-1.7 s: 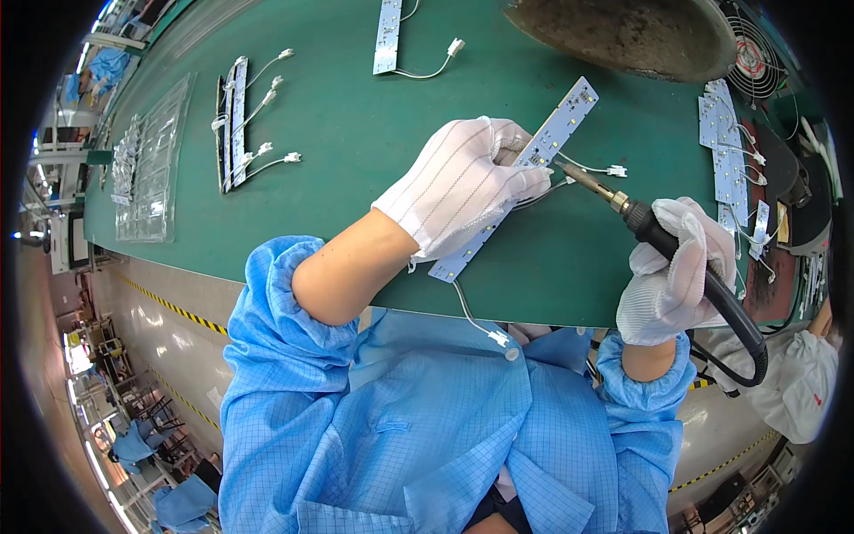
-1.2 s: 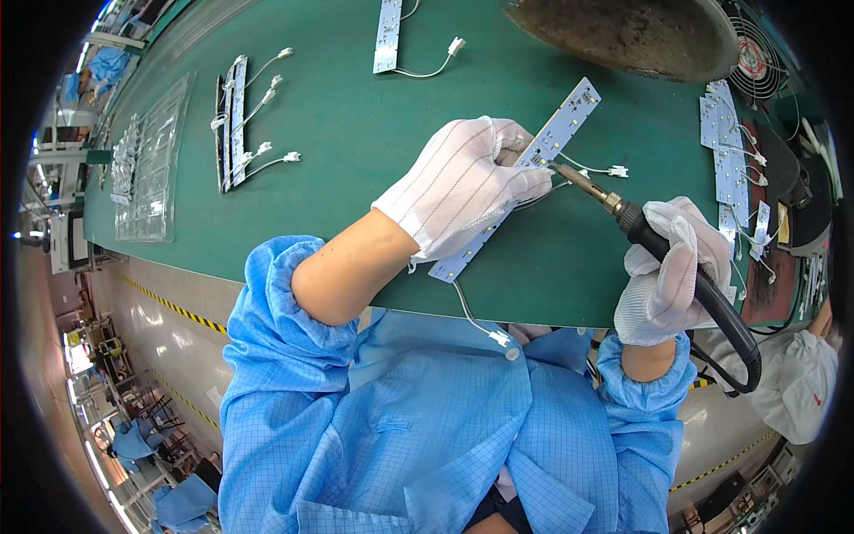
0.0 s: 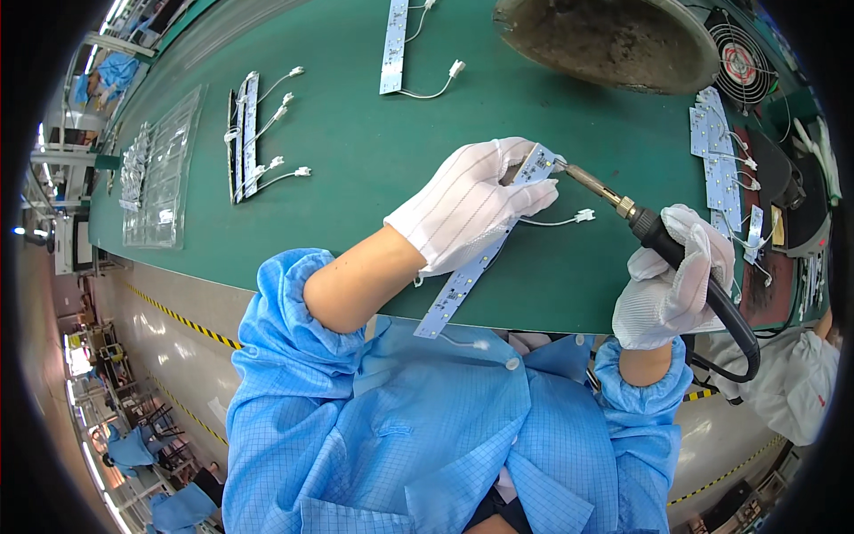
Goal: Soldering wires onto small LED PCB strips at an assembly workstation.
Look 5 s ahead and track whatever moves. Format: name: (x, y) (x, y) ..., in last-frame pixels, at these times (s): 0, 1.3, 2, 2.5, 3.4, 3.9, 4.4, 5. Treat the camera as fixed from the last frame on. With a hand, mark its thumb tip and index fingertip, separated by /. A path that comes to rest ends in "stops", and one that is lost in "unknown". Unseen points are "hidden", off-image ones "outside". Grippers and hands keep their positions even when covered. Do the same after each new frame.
black-handled soldering iron: (650, 228) (645, 231) (639, 229) (646, 230) (658, 220) (651, 210) (661, 223) (627, 225)
LED strip with white wires: (486, 242) (488, 241) (487, 241) (486, 241) (203, 144) (218, 152) (218, 152) hidden
LED strip with white wires: (396, 35) (396, 35) (396, 35) (396, 35) (396, 35) (396, 35) (381, 119) (521, 165)
left hand: (553, 195)/(544, 172) (554, 209)/(550, 174) (551, 197)/(547, 174) (552, 203)/(544, 175) (216, 154)/(199, 137) (310, 74)/(306, 69) (385, 150)/(374, 145) (524, 185)/(522, 173)
right hand: (665, 235)/(700, 223) (677, 248)/(675, 221) (662, 245)/(671, 217) (679, 244)/(680, 218) (687, 235)/(685, 205) (688, 219)/(670, 191) (679, 237)/(691, 201) (661, 238)/(649, 213)

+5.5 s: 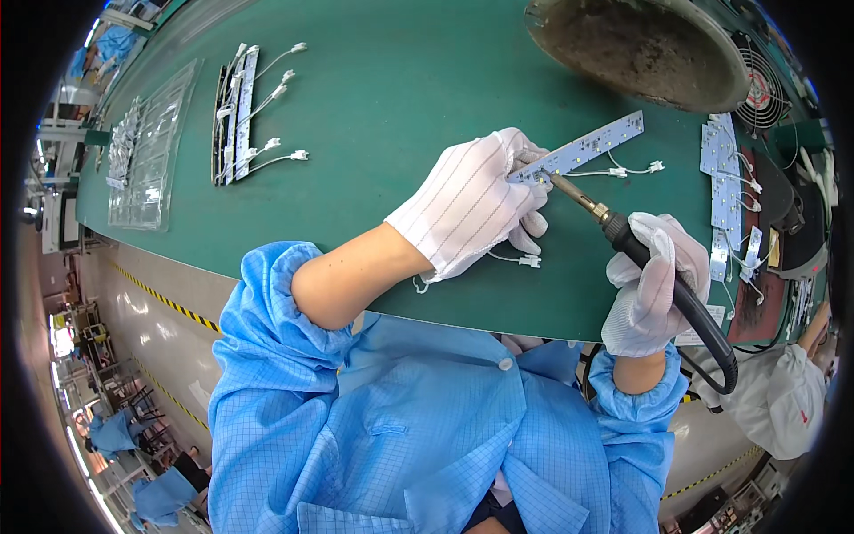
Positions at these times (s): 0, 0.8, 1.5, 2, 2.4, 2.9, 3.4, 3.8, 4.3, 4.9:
black-handled soldering iron: (621, 232) (625, 232) (624, 233) (619, 235) (621, 234) (662, 231) (639, 238) (635, 237) (641, 239) (643, 240)
LED strip with white wires: (540, 170) (540, 167) (538, 167) (537, 166) (538, 165) (528, 186) stops
left hand: (540, 190)/(539, 178) (541, 185)/(536, 177) (539, 184)/(531, 176) (539, 187)/(535, 173) (542, 188)/(532, 170) (554, 197)/(520, 164) (555, 192)/(538, 169) (557, 197)/(538, 173) (554, 199)/(549, 181) (555, 202)/(540, 171)
right hand: (657, 253)/(640, 226) (659, 258)/(648, 224) (654, 252)/(649, 235) (647, 248)/(644, 227) (655, 245)/(645, 224) (676, 233)/(709, 232) (673, 264)/(670, 232) (672, 266)/(668, 233) (666, 261)/(660, 230) (658, 255)/(684, 231)

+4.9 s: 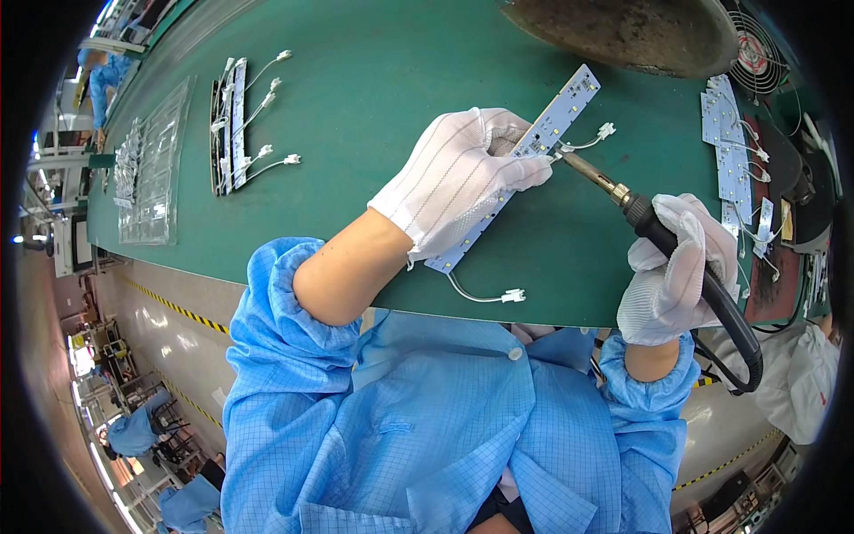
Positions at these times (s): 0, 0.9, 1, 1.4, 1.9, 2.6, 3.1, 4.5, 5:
black-handled soldering iron: (642, 216) (635, 213) (659, 217) (670, 209) (675, 213) (656, 215) (652, 215) (653, 216) (664, 206)
LED strip with white wires: (514, 171) (512, 171) (505, 190) (482, 152) (484, 197) (493, 221) (493, 222) (490, 220) (465, 208)
left hand: (546, 184)/(530, 153) (543, 176)/(521, 153) (537, 184)/(506, 165) (514, 99)/(472, 82) (560, 149)/(545, 111) (558, 183)/(547, 134) (558, 184)/(549, 134) (550, 174)/(535, 131) (471, 221)/(458, 144)
right hand: (659, 232)/(685, 204) (666, 233)/(666, 200) (677, 235)/(696, 213) (696, 228)/(706, 204) (703, 227)/(718, 203) (697, 245)/(680, 213) (684, 247)/(689, 211) (687, 245)/(689, 217) (700, 228)/(693, 201)

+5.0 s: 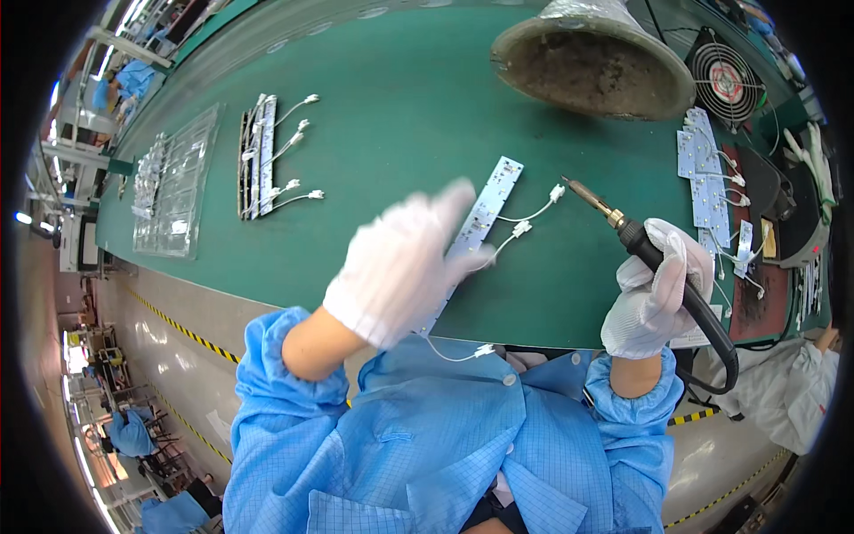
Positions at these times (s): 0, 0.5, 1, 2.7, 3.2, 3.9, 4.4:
black-handled soldering iron: (636, 239) (643, 248) (640, 241) (627, 241) (624, 225) (595, 220) (593, 219)
LED strip with white wires: (466, 246) (233, 143) hidden hidden hidden hidden hidden
stack of wired LED strips: (258, 158) (258, 158) (260, 145) outside outside stops
left hand: (470, 256)/(462, 190) (241, 164)/(230, 147) (285, 173)/(254, 159) outside (319, 1)/outside (296, 157)/(276, 133) (209, 209)/(196, 224)
right hand: (668, 255)/(663, 232) (660, 249)/(680, 245) (657, 245)/(662, 225) (647, 247)/(641, 235) (621, 236)/(628, 216) (572, 220)/(564, 187) (572, 213)/(567, 178)

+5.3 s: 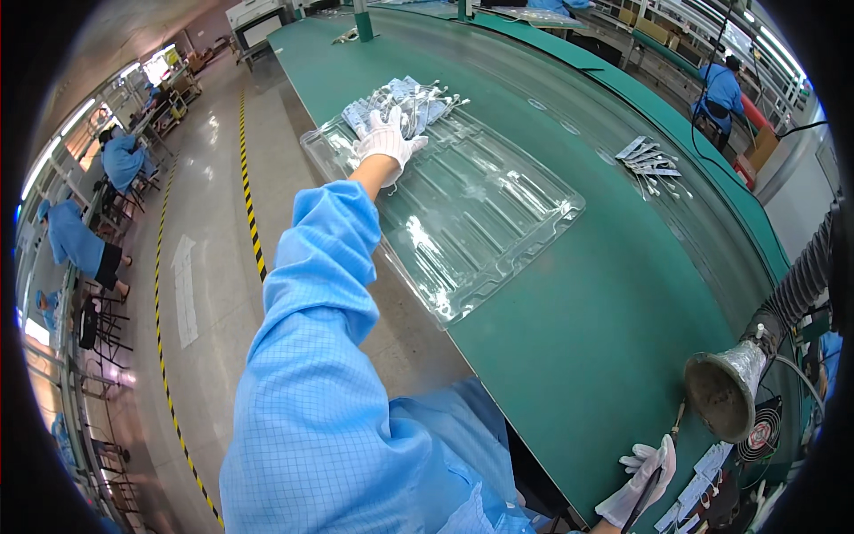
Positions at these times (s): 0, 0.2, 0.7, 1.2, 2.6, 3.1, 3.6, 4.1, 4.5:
bunch of wired LED strips: (395, 109) (393, 110) (385, 110) (377, 116) (638, 298) (644, 307) (634, 294) (647, 305) (636, 302)
left hand: (423, 139)/(396, 109) (411, 138)/(394, 119) (389, 125)/(385, 122) (378, 124)/(375, 125) (598, 325)/(612, 314) (588, 340)/(608, 323) (585, 303)/(599, 296) (618, 350)/(626, 329) (615, 324)/(625, 300)

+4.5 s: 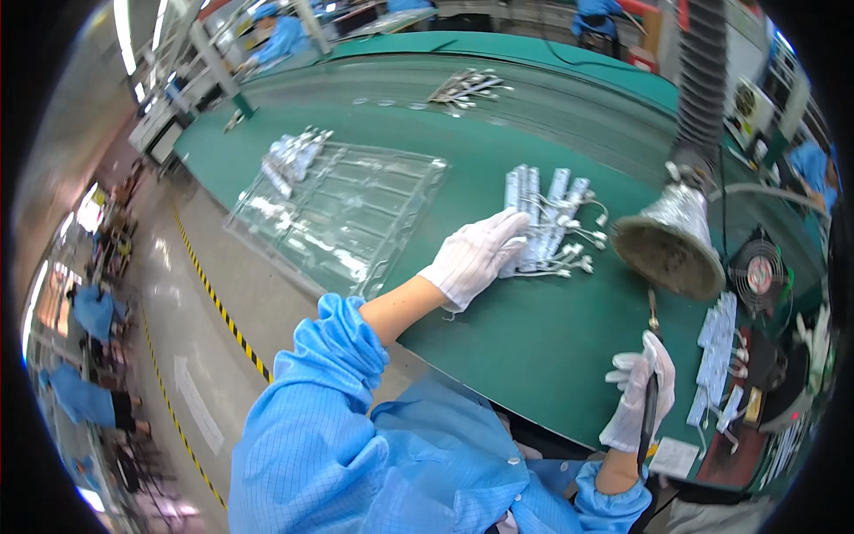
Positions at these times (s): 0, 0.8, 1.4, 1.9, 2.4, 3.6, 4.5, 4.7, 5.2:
black-handled soldering iron: (654, 366) (662, 364) (668, 367) (657, 368) (633, 362) (648, 369) (620, 363) stops
clear plastic tray: (336, 214) (332, 199) (281, 158) stops
left hand: (520, 248)/(520, 223) (401, 259)/(384, 231) (295, 184)/(292, 186) (512, 250)/(497, 211) (514, 216)/(492, 189) (583, 337)/(571, 336) stops
right hand: (643, 361)/(652, 337) (653, 353)/(660, 334) (661, 355)/(668, 338) (649, 357)/(655, 337) (621, 361)/(623, 339) (651, 369)/(671, 361) (634, 371)/(635, 356) (638, 377)/(640, 358) (632, 378)/(639, 359)

